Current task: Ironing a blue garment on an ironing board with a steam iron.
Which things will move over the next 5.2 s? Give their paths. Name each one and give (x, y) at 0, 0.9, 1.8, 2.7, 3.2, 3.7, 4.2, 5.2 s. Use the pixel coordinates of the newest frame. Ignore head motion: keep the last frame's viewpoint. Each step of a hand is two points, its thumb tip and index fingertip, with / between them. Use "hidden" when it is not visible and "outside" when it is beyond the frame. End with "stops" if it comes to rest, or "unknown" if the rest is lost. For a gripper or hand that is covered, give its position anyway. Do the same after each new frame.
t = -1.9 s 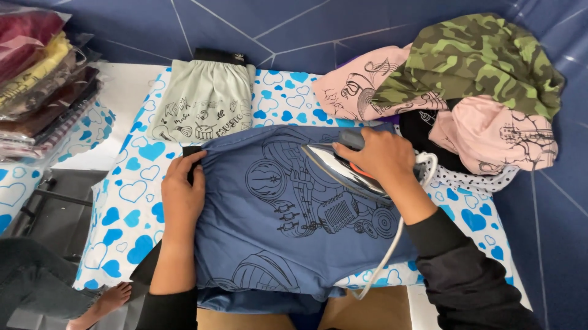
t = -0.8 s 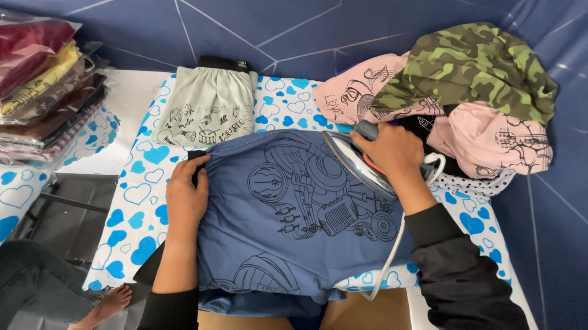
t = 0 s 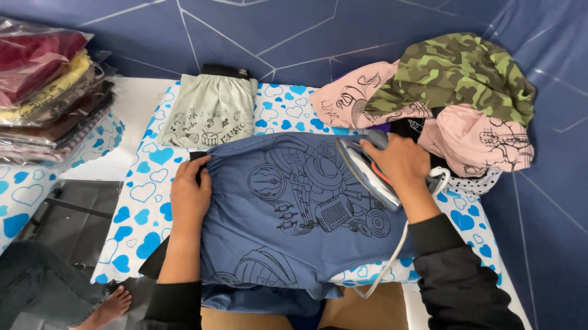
steam iron with grey handle: (377, 170) (386, 166) (373, 182) (358, 162) (337, 154) (316, 152) (301, 153) (361, 174)
right hand: (358, 142)/(388, 151) (376, 135)/(401, 146) (355, 164)/(382, 161) (337, 146)/(364, 147) (317, 141)/(340, 135) (296, 143)/(318, 134) (278, 143)/(300, 133) (340, 163)/(365, 160)

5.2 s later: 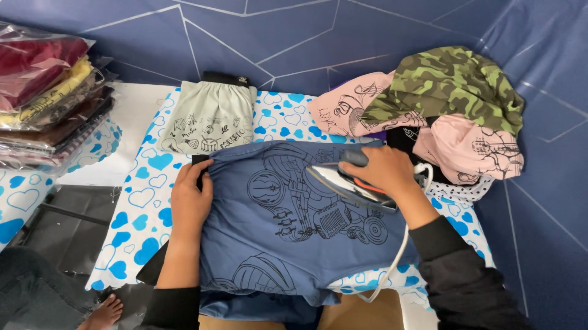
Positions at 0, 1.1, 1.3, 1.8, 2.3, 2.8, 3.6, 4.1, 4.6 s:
steam iron with grey handle: (359, 181) (387, 236) (390, 228) (332, 234) (291, 215) (277, 196) (334, 178) (344, 180) (354, 182)
left hand: (205, 175)/(212, 163) (205, 184)/(210, 171) (207, 202)/(211, 190) stops
right hand: (339, 170)/(364, 166) (371, 236)/(385, 213) (374, 224)/(389, 204) (316, 237)/(342, 222) (266, 212)/(292, 200) (253, 186)/(277, 175) (313, 152)/(339, 157) (324, 153)/(351, 160) (334, 156)/(362, 165)

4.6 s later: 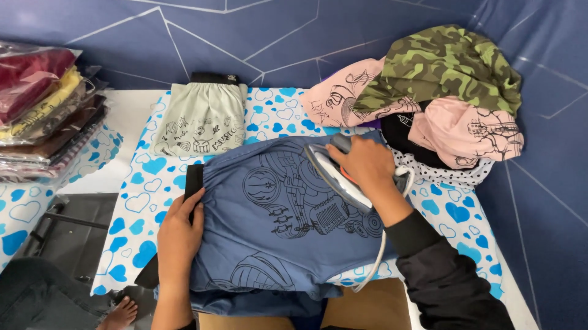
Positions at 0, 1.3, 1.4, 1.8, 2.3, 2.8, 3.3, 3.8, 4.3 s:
steam iron with grey handle: (347, 173) (361, 167) (355, 166) (314, 162) (256, 169) (261, 166) (301, 164) (349, 161) (347, 164)
left hand: (200, 207)/(205, 191) (202, 175)/(200, 159) (200, 168)/(194, 149) (191, 161)/(181, 145) (199, 163)/(191, 147) (204, 165)/(197, 159) (211, 168)/(205, 160) (210, 164)/(206, 161) (209, 164)/(203, 161)
right hand: (324, 148)/(355, 155) (336, 145)/(365, 146) (329, 148)/(356, 146) (291, 157)/(311, 145) (234, 166)/(257, 152) (235, 161)/(259, 149) (275, 154)/(300, 147) (327, 144)/(352, 142) (327, 152)/(350, 148)

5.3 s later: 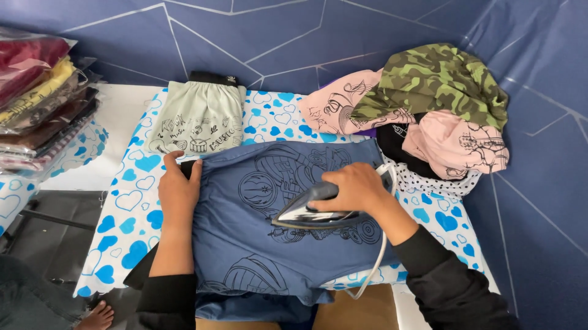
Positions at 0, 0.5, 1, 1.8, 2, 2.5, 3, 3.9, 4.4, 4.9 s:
steam iron with grey handle: (331, 205) (301, 206) (285, 202) (269, 189) (269, 190) (280, 186) (334, 190) (340, 184) (337, 177) (351, 174)
right hand: (313, 207)/(332, 192) (279, 205)/(296, 187) (263, 200)/(283, 184) (243, 183)/(267, 169) (241, 185)/(264, 169) (254, 176)/(281, 164) (309, 172)/(340, 170) (316, 163)/(347, 170) (311, 154)/(341, 160) (329, 149)/(357, 156)

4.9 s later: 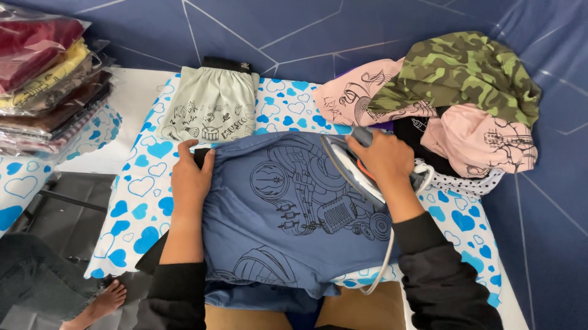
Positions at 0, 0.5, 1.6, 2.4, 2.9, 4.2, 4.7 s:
steam iron with grey handle: (365, 168) (381, 185) (388, 185) (392, 198) (390, 182) (395, 189) (395, 183)
right hand: (343, 141)/(372, 148) (360, 154)/(390, 165) (371, 154)/(401, 167) (377, 165)/(405, 179) (375, 151)/(402, 166) (381, 158)/(410, 172) (380, 151)/(407, 166)

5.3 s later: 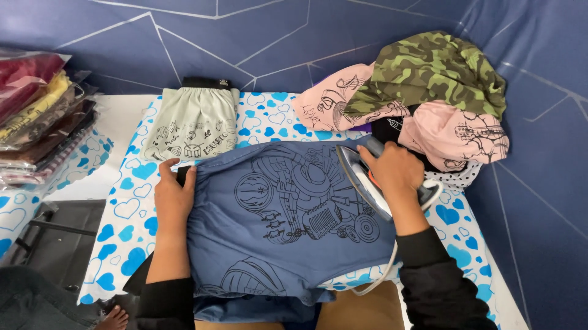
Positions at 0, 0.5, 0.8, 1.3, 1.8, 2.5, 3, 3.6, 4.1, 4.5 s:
steam iron with grey handle: (375, 179) (375, 200) (373, 189) (374, 211) (372, 201) (367, 199) (367, 217) (358, 225) (349, 221) (341, 214)
left hand: (193, 169)/(177, 163) (193, 169)/(178, 163) (193, 169)/(177, 163) (193, 170)/(178, 163) (194, 171)/(179, 164) (194, 214)/(191, 200) (188, 216)/(195, 202) (192, 215)/(199, 206) stops
right hand: (356, 148)/(385, 159) (357, 172)/(389, 182) (355, 161)/(385, 173) (349, 190)/(385, 197) (351, 178)/(384, 184) (344, 182)/(376, 180) (345, 203)/(376, 200) (339, 223)/(361, 204) (330, 220)/(351, 202) (321, 213)/(344, 195)

